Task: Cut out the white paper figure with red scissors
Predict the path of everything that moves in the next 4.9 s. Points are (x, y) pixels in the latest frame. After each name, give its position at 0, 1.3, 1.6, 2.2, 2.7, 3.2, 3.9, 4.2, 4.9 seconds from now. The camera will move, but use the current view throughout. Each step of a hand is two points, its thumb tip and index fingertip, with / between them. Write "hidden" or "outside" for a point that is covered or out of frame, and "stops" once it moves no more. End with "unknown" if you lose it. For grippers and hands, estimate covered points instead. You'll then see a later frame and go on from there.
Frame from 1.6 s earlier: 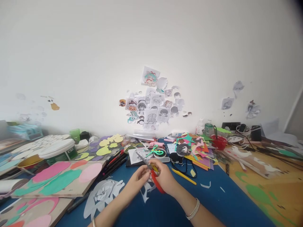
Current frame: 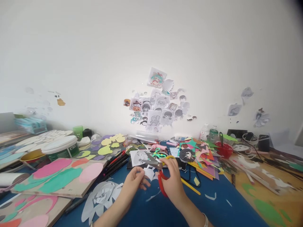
red-handled scissors: (160, 174) (163, 173) (165, 169) (164, 168) (160, 177) (159, 179) (159, 178) stops
white paper piece: (151, 177) (149, 166) (156, 169) (158, 169) (143, 163) (144, 158) (148, 172) stops
left hand: (147, 168)/(143, 173) (145, 161)/(142, 164) (156, 161)/(152, 163) (158, 169)/(156, 180) (140, 157)/(139, 167) (142, 159)/(141, 168) (147, 162)/(144, 172) stops
right hand: (159, 171)/(159, 160) (157, 171)/(158, 160) (157, 169)/(160, 158) (154, 170)/(159, 158) (154, 184)/(151, 177) (152, 188)/(151, 178) (152, 185)/(150, 175) stops

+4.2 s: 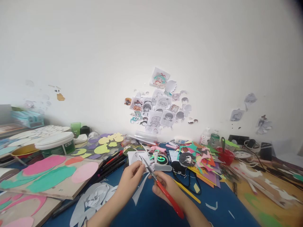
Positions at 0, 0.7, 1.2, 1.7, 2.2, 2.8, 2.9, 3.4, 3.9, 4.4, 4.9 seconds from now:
left hand: (146, 164)/(142, 174) (146, 164)/(142, 175) (147, 165)/(144, 175) (147, 164)/(145, 175) (147, 165)/(142, 175) (146, 164)/(145, 172) (145, 163)/(143, 172) (148, 166)/(143, 174) (143, 163)/(142, 171) (145, 165)/(144, 169) (145, 165)/(143, 171)

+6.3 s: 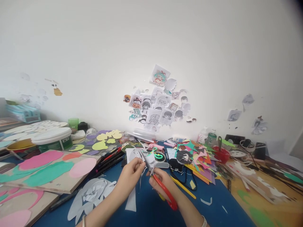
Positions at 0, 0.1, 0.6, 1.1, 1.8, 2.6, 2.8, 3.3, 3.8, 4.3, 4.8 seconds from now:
red-handled scissors: (155, 177) (155, 177) (156, 177) (156, 178) (155, 178) (157, 174) (160, 172) (157, 175) (161, 172) (157, 174) (158, 174)
white paper piece: (143, 169) (144, 169) (143, 169) (142, 169) (141, 170) (147, 177) (149, 174) (149, 178) stops
left hand: (145, 162)/(143, 168) (144, 162)/(142, 169) (143, 161)/(141, 168) (142, 161)/(140, 169) (142, 161)/(140, 168) (142, 161)/(141, 168) (145, 165)/(143, 172) (149, 175)/(146, 182) (149, 173)/(148, 181) stops
right hand: (149, 179)/(147, 177) (149, 178)/(147, 178) (149, 186)/(148, 179) (149, 186)/(149, 181) (150, 182)/(148, 181) (150, 182)/(149, 172) (151, 177)/(151, 165) (151, 177)/(152, 162) (153, 172)/(153, 161) (150, 176)/(151, 162) (151, 175)/(153, 161)

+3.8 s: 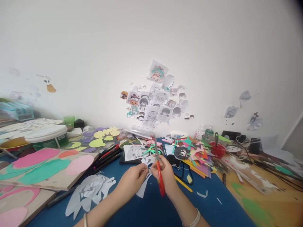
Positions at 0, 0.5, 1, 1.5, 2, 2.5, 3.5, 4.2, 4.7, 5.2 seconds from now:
red-handled scissors: (159, 168) (155, 169) (155, 169) (156, 168) (150, 176) (150, 175) (150, 175) (149, 175) (149, 175) (152, 173)
white paper piece: (148, 173) (147, 174) (147, 173) (147, 173) (142, 187) (141, 187) (141, 188) (141, 188) (141, 188) (143, 186)
left hand: (147, 169)/(145, 176) (146, 169)/(144, 176) (145, 169)/(145, 176) (145, 168)/(143, 176) (139, 157)/(139, 164) (140, 159)/(139, 166) (140, 158)/(139, 166) (138, 157)/(138, 164) (138, 158)/(138, 164) (107, 177)/(105, 183)
right hand: (150, 168)/(151, 157) (148, 172)/(148, 158) (149, 171)/(150, 158) (147, 171)/(149, 158) (142, 181)/(140, 172) (142, 179)/(141, 173) (142, 178)/(141, 174) (142, 178)/(141, 175) (142, 177)/(141, 175) (144, 173)/(143, 171)

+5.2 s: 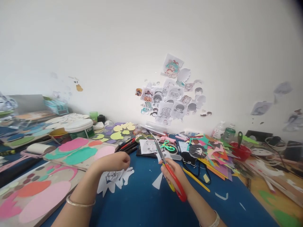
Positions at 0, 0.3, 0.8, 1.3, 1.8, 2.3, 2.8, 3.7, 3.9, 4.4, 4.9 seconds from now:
red-handled scissors: (168, 167) (167, 169) (167, 170) (183, 157) (180, 158) (167, 169) (166, 168) (166, 168) (165, 168) (163, 170) (162, 172)
white paper piece: (159, 177) (158, 179) (158, 180) (162, 170) (164, 167) (147, 142) (153, 147) (154, 151) (153, 151) (152, 153) (154, 149)
left hand: (127, 166)/(126, 170) (125, 173)/(124, 175) (124, 175)/(121, 174) (155, 161)/(154, 165) (157, 158)/(157, 159) (145, 141)/(143, 144) (153, 145)/(150, 149) (155, 149)/(153, 158) (152, 148)/(151, 159) (151, 149)/(151, 160) (150, 149)/(148, 158)
right hand: (160, 166)/(159, 164) (159, 168)/(157, 166) (159, 168)/(157, 167) (177, 153)/(173, 150) (172, 154)/(171, 150) (161, 169)/(159, 168) (160, 168)/(159, 166) (159, 168)/(158, 167) (158, 169)/(157, 168) (156, 171)/(155, 169) (155, 171)/(154, 170)

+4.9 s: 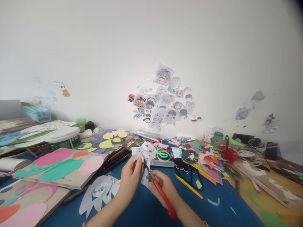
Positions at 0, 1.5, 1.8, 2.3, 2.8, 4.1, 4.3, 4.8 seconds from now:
white paper piece: (146, 158) (149, 160) (149, 161) (148, 164) (149, 168) stops

